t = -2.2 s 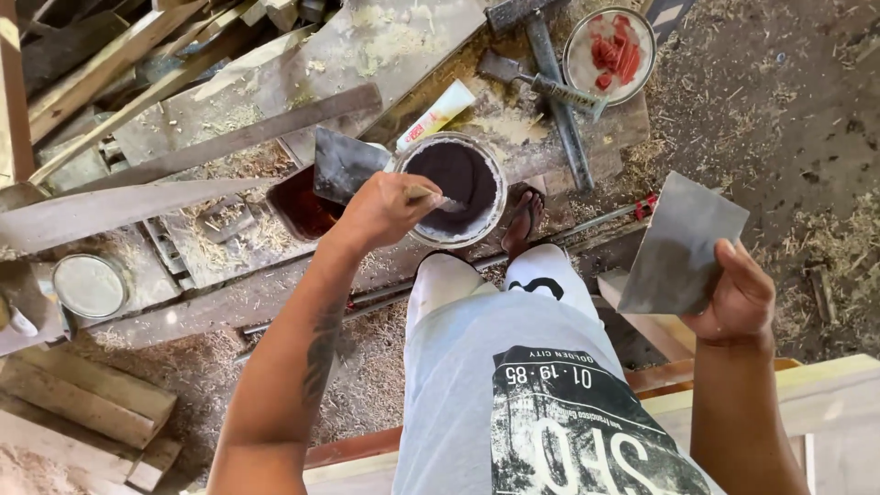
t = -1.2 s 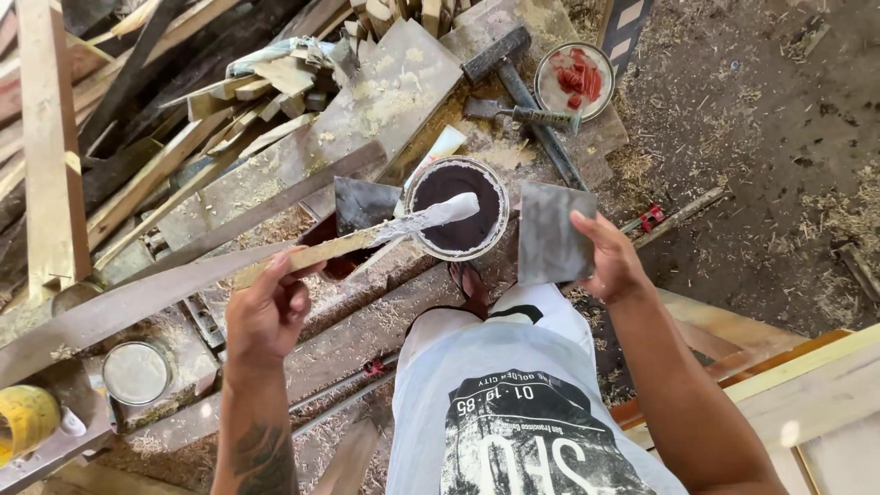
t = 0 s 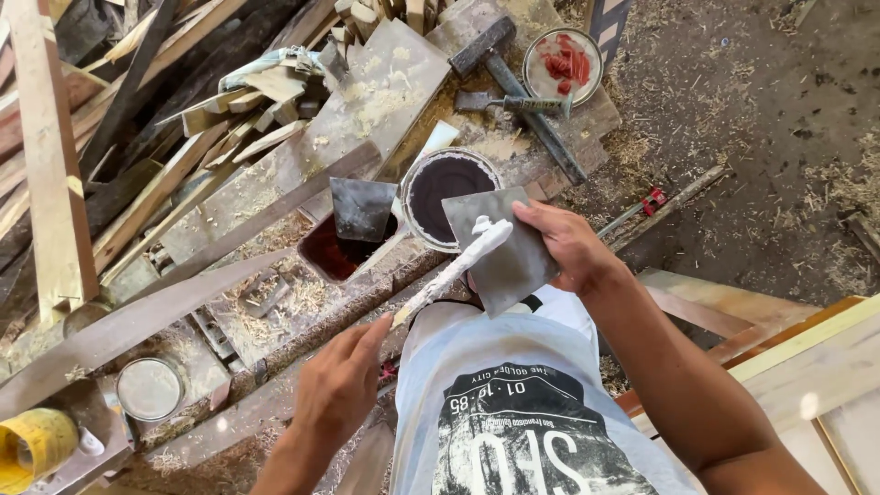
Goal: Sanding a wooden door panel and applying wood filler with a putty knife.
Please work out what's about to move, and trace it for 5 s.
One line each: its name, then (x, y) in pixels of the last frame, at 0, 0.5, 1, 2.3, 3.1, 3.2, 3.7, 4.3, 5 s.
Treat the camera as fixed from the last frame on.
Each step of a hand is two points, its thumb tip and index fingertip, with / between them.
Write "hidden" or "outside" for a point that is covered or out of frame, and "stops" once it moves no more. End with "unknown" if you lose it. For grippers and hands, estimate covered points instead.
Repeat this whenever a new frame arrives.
wooden stirring stick: (443, 281) (423, 277) (415, 279) (418, 239) (424, 215) (430, 200) (436, 214) (442, 228) (442, 234)
light gray metal scraper: (500, 250) (498, 240) (494, 250) (659, 197) (699, 171) (705, 172) (701, 173) (693, 181) (645, 180)
left hand: (379, 346)/(385, 316) (356, 340)/(360, 320) (356, 354)/(372, 327) (362, 313)/(369, 288) (394, 231)/(383, 241) (408, 225)/(404, 230) (429, 215)/(422, 216) (419, 234)/(416, 239) (402, 283)/(405, 286)
right hand: (523, 204)/(502, 213) (521, 195)/(496, 197) (513, 201)/(487, 212) (686, 162)/(655, 168) (729, 137)/(705, 143) (734, 138)/(705, 143) (727, 137)/(696, 142) (720, 144)/(699, 154) (672, 138)/(637, 153)

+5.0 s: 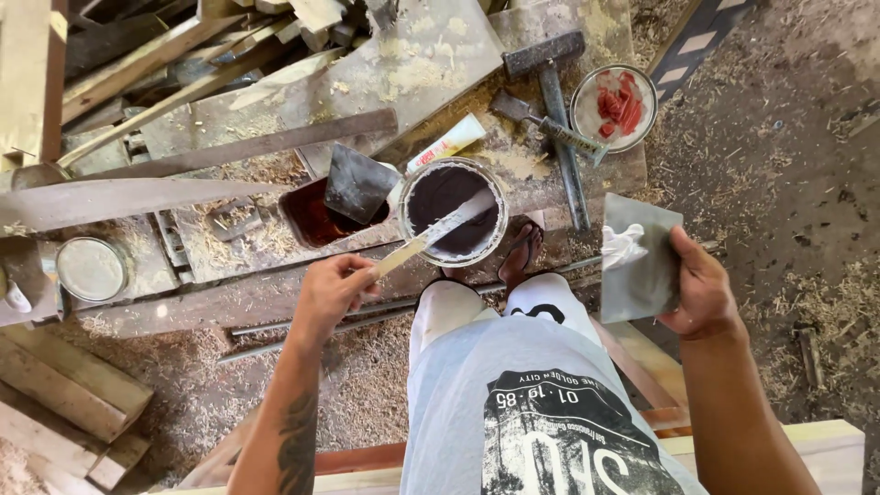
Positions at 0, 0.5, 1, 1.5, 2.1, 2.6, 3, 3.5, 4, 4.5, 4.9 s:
wooden stirring stick: (429, 237) (366, 260) (394, 289) (393, 296) (358, 283) (347, 274) (342, 274) (406, 234) (423, 220) (436, 210) (430, 227)
light gray metal scraper: (639, 258) (537, 246) (481, 252) (483, 265) (478, 251) (481, 268) (477, 254) (639, 271) (649, 292) (663, 284) (665, 276)
left hand: (372, 271)/(375, 274) (286, 313)/(294, 308) (310, 359)/(304, 350) (316, 357)/(311, 356) (254, 360)/(243, 351) (237, 326)/(255, 316) (221, 332)/(240, 321) (356, 257)/(351, 255) (432, 206)/(427, 204) (420, 197)/(413, 206) (406, 216)/(400, 216)
right hand: (682, 230)/(644, 229) (574, 212)/(540, 213) (516, 212)/(480, 212) (521, 226)/(486, 227) (515, 216)/(487, 214) (515, 228)/(476, 231) (519, 219)/(490, 219) (693, 253)/(649, 240) (701, 277)/(668, 265) (711, 263)/(673, 252) (713, 251)/(672, 243)

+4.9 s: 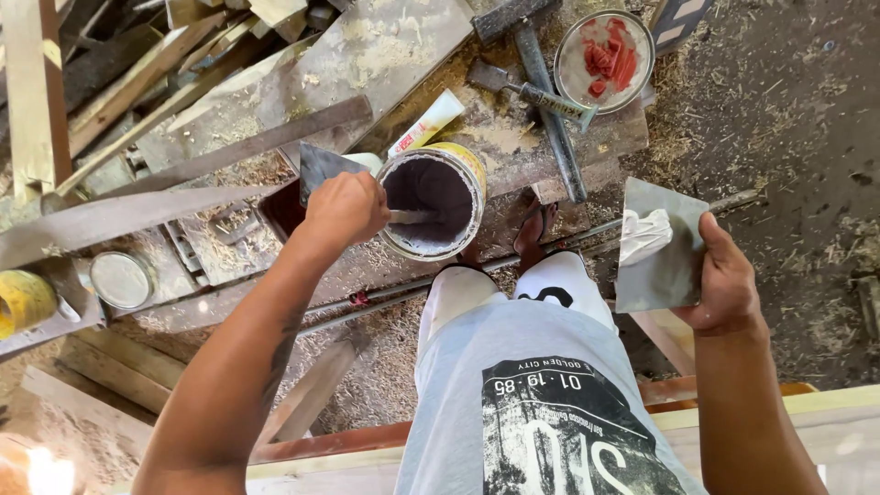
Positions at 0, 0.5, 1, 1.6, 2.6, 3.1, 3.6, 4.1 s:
wooden stirring stick: (407, 217) (420, 215) (377, 247) (342, 269) (327, 263) (321, 268) (367, 229) (409, 191)
light gray metal scraper: (660, 247) (659, 239) (569, 235) (449, 229) (446, 246) (460, 238) (609, 232) (660, 250)
left hand: (380, 209)/(376, 209) (378, 231)/(384, 234) (310, 288)/(321, 283) (261, 350)/(259, 335) (222, 335)/(234, 320) (214, 330)/(233, 321) (303, 268)/(307, 260) (393, 199)/(387, 209)
right hand: (713, 216)/(667, 211) (712, 206)/(665, 201) (610, 194)/(563, 198) (478, 179)/(433, 187) (488, 191)/(440, 195) (510, 184)/(457, 188) (675, 196)/(607, 187) (735, 218)/(678, 213)

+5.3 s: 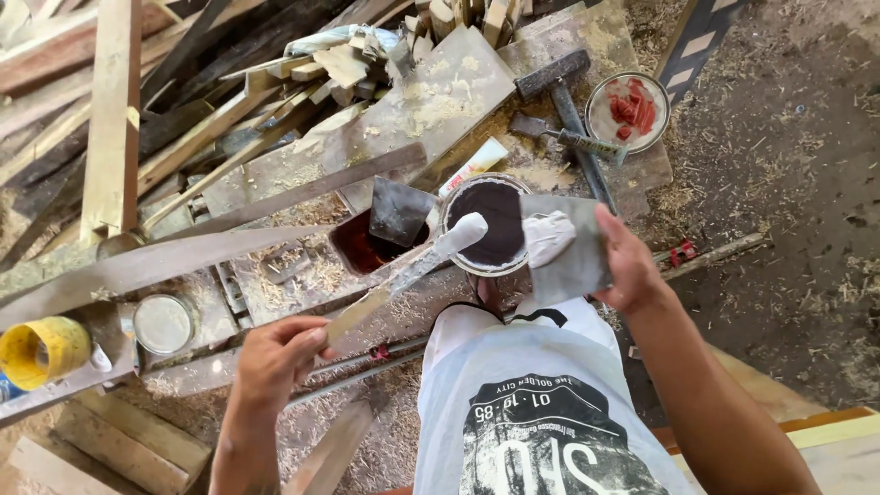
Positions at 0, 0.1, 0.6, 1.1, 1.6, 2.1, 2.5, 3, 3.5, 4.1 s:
wooden stirring stick: (401, 279) (394, 289) (420, 289) (420, 294) (410, 302) (394, 286) (452, 258) (523, 222) stops
light gray metal scraper: (565, 247) (539, 251) (508, 242) (532, 240) (522, 264) (561, 246) (614, 230) (615, 247) (614, 266) (564, 274)
dark metal scraper: (400, 212) (400, 212) (400, 212) (400, 212) (400, 212) (400, 212) (400, 212) (400, 212) (412, 205) (452, 264)
left hand: (318, 335)/(328, 326) (301, 347)/(314, 334) (362, 353)/(356, 344) (332, 370)/(329, 362) (313, 350)/(328, 340) (303, 340)/(316, 331) (412, 284)/(413, 274) (388, 230)/(373, 251) (399, 219)/(403, 235) (424, 259)/(421, 250)
right hand: (605, 203)/(556, 210) (579, 201)/(535, 210) (553, 184)/(497, 195) (582, 181)/(520, 188) (574, 205)/(520, 215) (624, 187)/(556, 202) (682, 182)/(612, 187) (690, 191)/(608, 207) (692, 211)/(607, 216) (616, 213)/(549, 222)

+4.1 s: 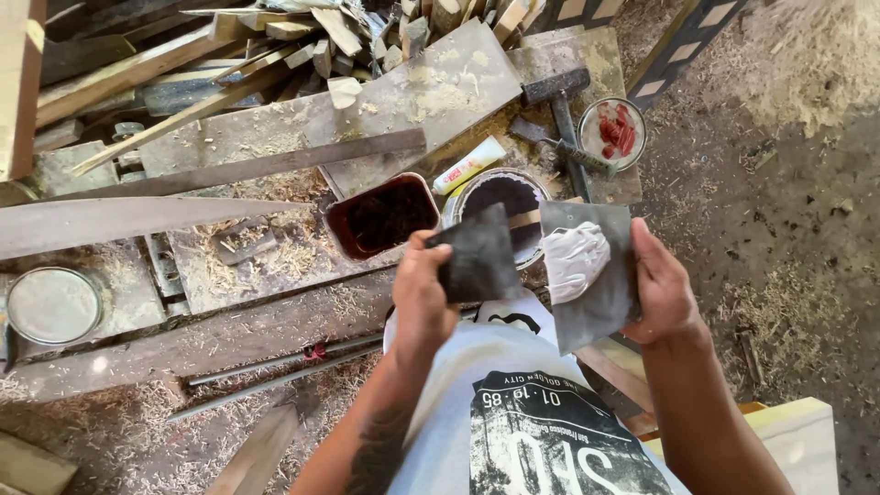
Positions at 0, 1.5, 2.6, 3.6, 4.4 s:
light gray metal scraper: (588, 274) (694, 210) (558, 252) (561, 245) (582, 220)
dark metal scraper: (474, 256) (614, 266) (480, 204) (527, 213) (608, 252)
left hand: (441, 248)/(437, 239) (579, 295)/(588, 279) (451, 196)/(458, 175) (497, 213)/(505, 184) (574, 297)/(589, 298)
right hand: (644, 220)/(580, 223) (693, 238)/(755, 172) (563, 184)/(542, 203) (553, 185)/(530, 197) (607, 178)/(565, 192)

